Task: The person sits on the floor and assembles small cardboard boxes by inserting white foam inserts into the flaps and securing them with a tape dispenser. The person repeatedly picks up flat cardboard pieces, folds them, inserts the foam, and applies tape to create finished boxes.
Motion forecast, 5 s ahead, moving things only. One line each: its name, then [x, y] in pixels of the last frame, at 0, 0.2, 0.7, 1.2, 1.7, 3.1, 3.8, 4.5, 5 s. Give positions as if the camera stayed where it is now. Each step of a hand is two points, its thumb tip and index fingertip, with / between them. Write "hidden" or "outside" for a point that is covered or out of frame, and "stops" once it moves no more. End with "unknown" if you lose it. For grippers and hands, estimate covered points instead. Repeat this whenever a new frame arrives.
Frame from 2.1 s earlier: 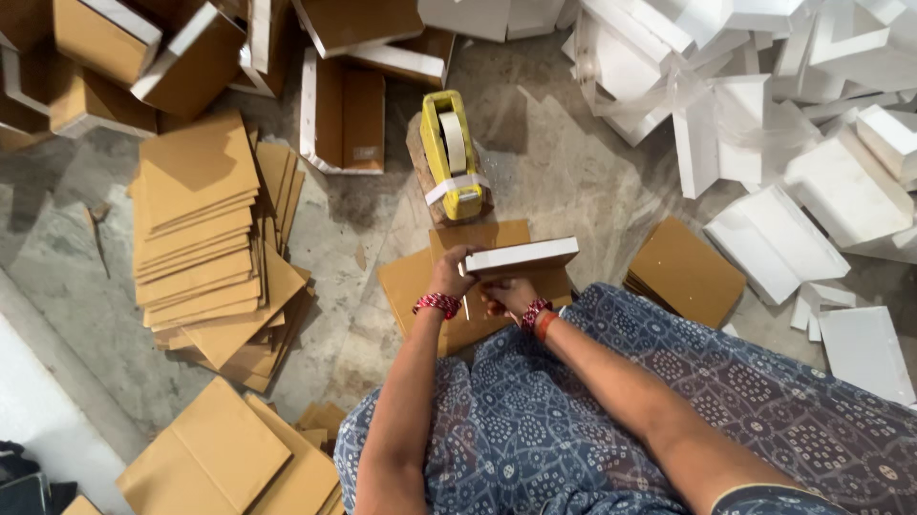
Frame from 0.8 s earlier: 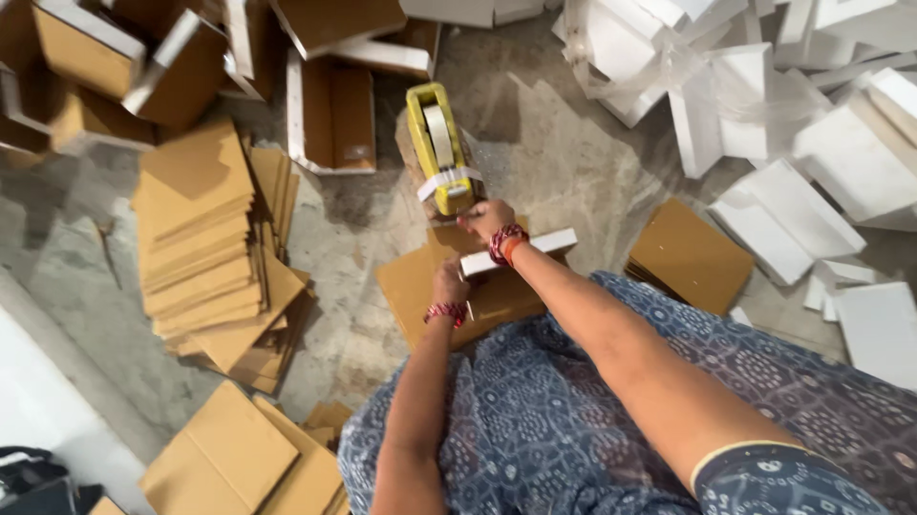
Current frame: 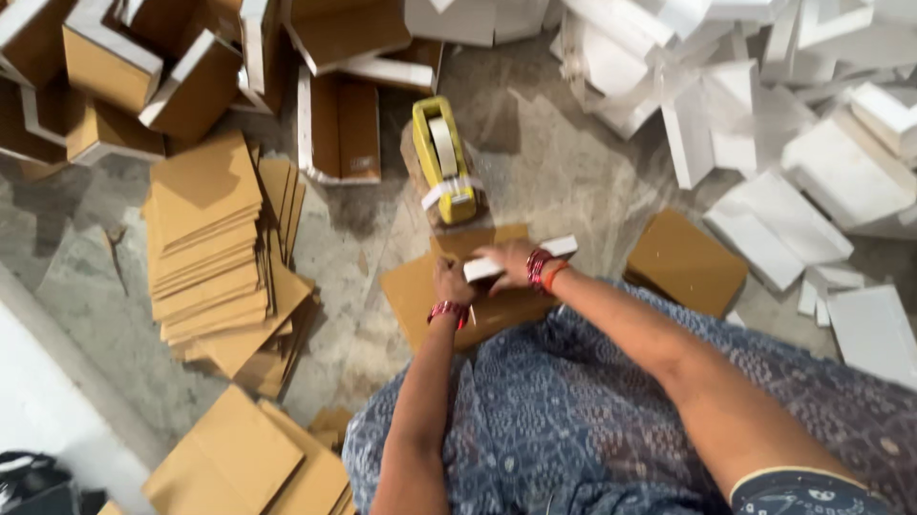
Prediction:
taped cardboard and foam corner piece: [516, 275] [514, 263] [483, 257] [449, 275] [445, 277] [448, 281] [448, 278] [492, 255] [510, 246]
left hand: [487, 279]/[468, 264] [479, 263]/[457, 253] [462, 243]/[447, 230] [475, 257]/[476, 237] [474, 255]/[465, 236] [479, 259]/[468, 247] [478, 256]/[470, 244] [459, 263]/[445, 245] [477, 254]/[469, 231]
right hand: [490, 275]/[480, 254] [502, 259]/[505, 235] [520, 247]/[536, 232] [463, 181]/[473, 186] [497, 264]/[498, 265] [462, 207]/[467, 215] [483, 231]/[479, 214] [489, 203]/[491, 179] [473, 226]/[480, 231]

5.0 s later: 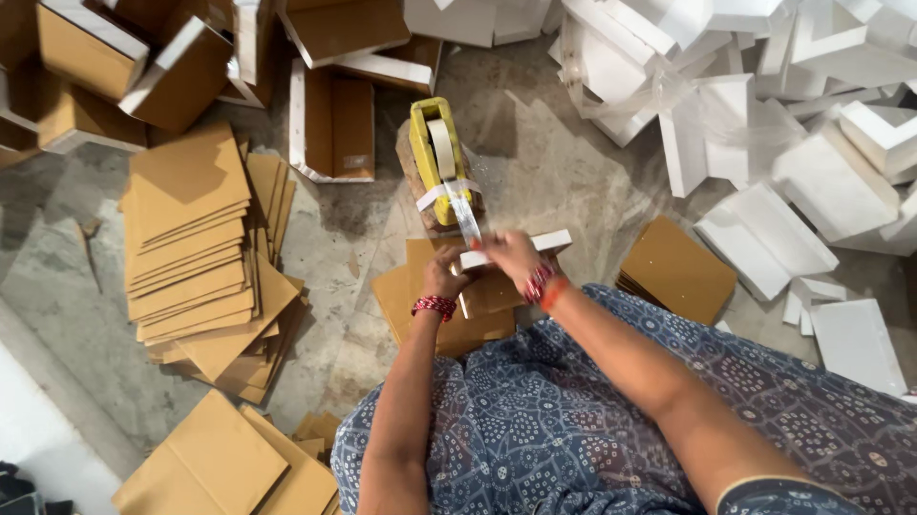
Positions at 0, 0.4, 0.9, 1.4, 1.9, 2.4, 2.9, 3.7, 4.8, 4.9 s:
taped cardboard and foam corner piece: [509, 266] [517, 271] [510, 275] [516, 277] [521, 270] [529, 336] hidden hidden hidden hidden
white L-shaped foam insert: [706, 133] [706, 133] [706, 133] [706, 133] [706, 133] [706, 133] [706, 133] [688, 136] [487, 336] [476, 343]
large creased cardboard sheet: hidden hidden hidden hidden hidden [474, 275] [474, 275] [474, 275] [455, 268] [454, 272]
left hand: [475, 273]/[468, 250] [476, 281]/[476, 255] [480, 283]/[471, 265] [478, 275]/[467, 261] [491, 275]/[470, 259] [450, 328]/[457, 297] [456, 295]/[429, 251] [454, 314]/[444, 246] [413, 269]/[404, 249] [409, 271]/[403, 254]
right hand: [473, 245]/[479, 250] [488, 291]/[484, 293] [493, 272]/[496, 280] [460, 238]/[465, 239] [479, 241]/[484, 236] [534, 302]/[523, 299] [696, 129]/[713, 87] [695, 160]/[735, 143] [516, 305]/[503, 300] [505, 312]/[493, 306]

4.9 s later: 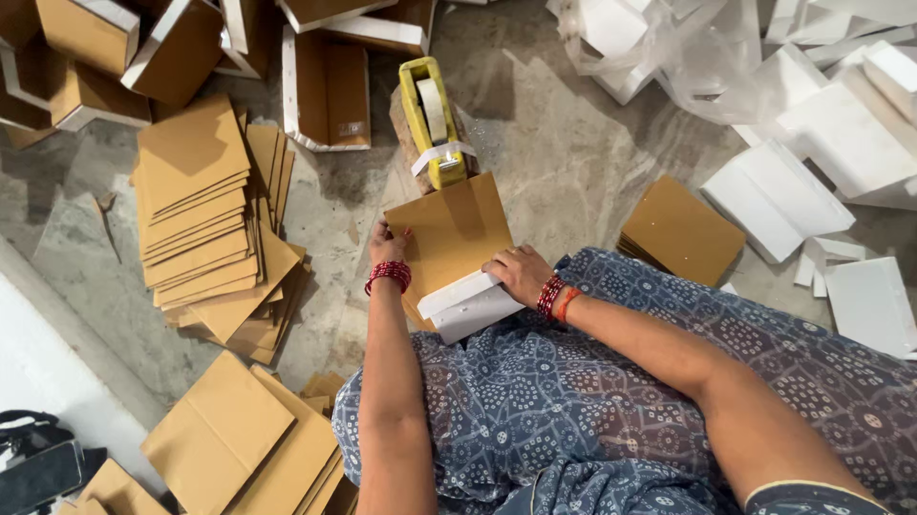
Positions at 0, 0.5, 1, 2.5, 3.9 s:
white L-shaped foam insert: [470, 303] [457, 273] [471, 274] [484, 249] [484, 228]
large creased cardboard sheet: [450, 233] [447, 228] [451, 239] [469, 212] [466, 216]
small brown cardboard sheet: [683, 229] [683, 229] [683, 229] [680, 229] [488, 271]
left hand: [406, 233]/[399, 216] [408, 238]/[401, 219] [428, 278]/[436, 254] [448, 252]/[448, 225] [459, 256]/[461, 225]
right hand: [501, 272]/[487, 266] [491, 249]/[475, 239] [482, 232]/[471, 218] [659, 258]/[682, 195] [488, 254]/[487, 253]

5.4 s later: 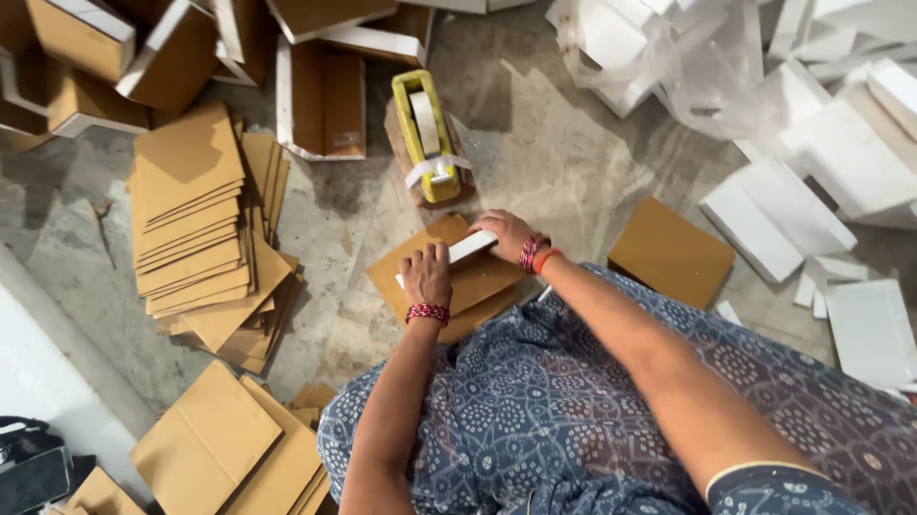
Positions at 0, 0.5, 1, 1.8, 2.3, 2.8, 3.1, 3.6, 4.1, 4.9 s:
white L-shaped foam insert: [458, 252] [448, 244] [416, 246] [420, 239] [421, 244] [421, 249] [425, 251] [424, 247] [437, 239] [502, 217]
large creased cardboard sheet: [451, 240] [447, 235] [415, 237] hidden hidden hidden hidden hidden hidden hidden
small brown cardboard sheet: [470, 279] [456, 271] [429, 271] [433, 266] [434, 272] [435, 275] [437, 277] [436, 273] [444, 267] [496, 249]
left hand: [436, 266]/[440, 245] [414, 267]/[403, 237] [453, 242]/[452, 220] [449, 242]/[445, 226] [446, 250]/[446, 230] [449, 251]/[446, 232] [454, 254]/[449, 236] [453, 254]/[450, 235] [412, 255]/[406, 238] [465, 239]/[455, 219]
right hand: [491, 244]/[470, 229] [489, 246]/[478, 222] [470, 248]/[460, 222] [477, 241]/[480, 243] [475, 254]/[486, 244] [482, 201]/[481, 198] [452, 204]/[463, 198] [477, 239]/[482, 231] [476, 244]/[472, 223] [459, 205]/[469, 209]

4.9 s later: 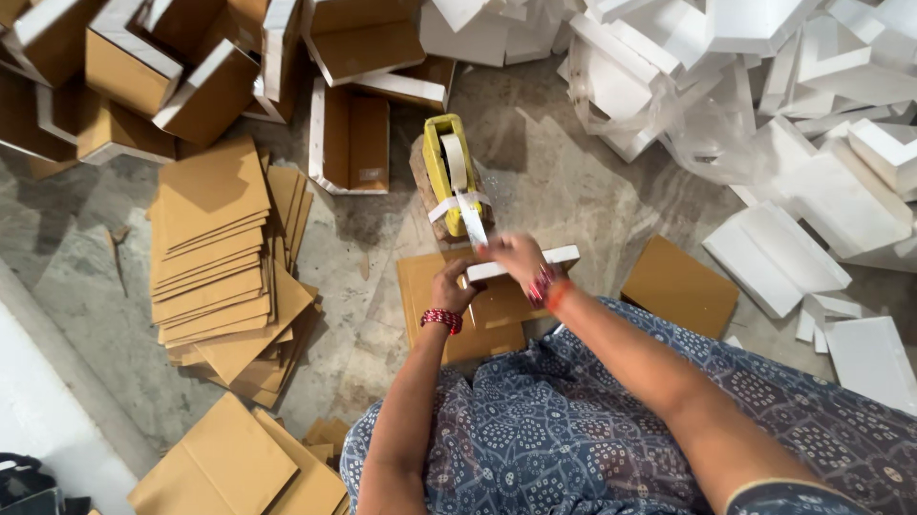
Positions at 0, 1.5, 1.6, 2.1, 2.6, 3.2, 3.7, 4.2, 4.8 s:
white L-shaped foam insert: [521, 263] [525, 281] [528, 278] [532, 283] [504, 235] [441, 283] [441, 282] [446, 291] [446, 290]
small brown cardboard sheet: [516, 295] [516, 312] [517, 311] [522, 315] [506, 289] [457, 308] [457, 307] [460, 317] [461, 314]
left hand: [486, 284]/[476, 264] [484, 296]/[475, 282] [482, 293]/[469, 282] [477, 289]/[477, 279] [479, 273]/[450, 248] [462, 282]/[472, 262] [466, 282]/[477, 262] [475, 289]/[479, 269] [474, 289]/[469, 272]
right hand: [480, 250]/[489, 254] [475, 265]/[476, 267] [481, 271]/[482, 274] [484, 273]/[483, 260] [518, 274]/[536, 258] [478, 205]/[485, 203] [505, 299]/[504, 297] [492, 290]/[507, 286] [472, 237]/[480, 235]

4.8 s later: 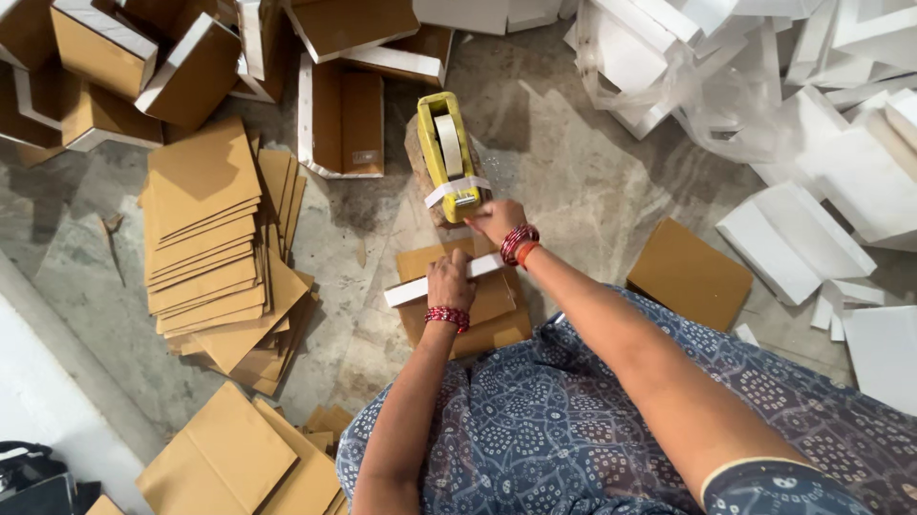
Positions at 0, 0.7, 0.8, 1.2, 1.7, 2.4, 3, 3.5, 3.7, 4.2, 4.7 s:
white L-shaped foam insert: [444, 280] [448, 282] [447, 276] [456, 266] [521, 248] [518, 257] [519, 262] [523, 258] [530, 270] [530, 284] hidden
small brown cardboard sheet: [458, 305] [462, 306] [464, 302] [464, 298] [515, 282] [525, 284] [515, 294] [512, 293] [518, 300] [527, 315] hidden
left hand: [472, 279]/[467, 262] [479, 280]/[474, 261] [480, 280]/[473, 261] [426, 283]/[417, 263] [486, 272]/[472, 249] [476, 275]/[475, 252] [483, 281]/[473, 266] [485, 272]/[467, 251] [493, 285]/[476, 262] [499, 303]/[482, 281] [455, 298]/[425, 250]
right hand: [471, 224]/[479, 223] [490, 243]/[491, 238] [488, 270]/[489, 243] [511, 264]/[491, 241] [466, 182]/[475, 186] [482, 282]/[481, 286] [474, 232]/[475, 230] [477, 253]/[488, 253] [492, 249]/[503, 250] [544, 289]/[539, 278] [600, 45]/[592, 3]

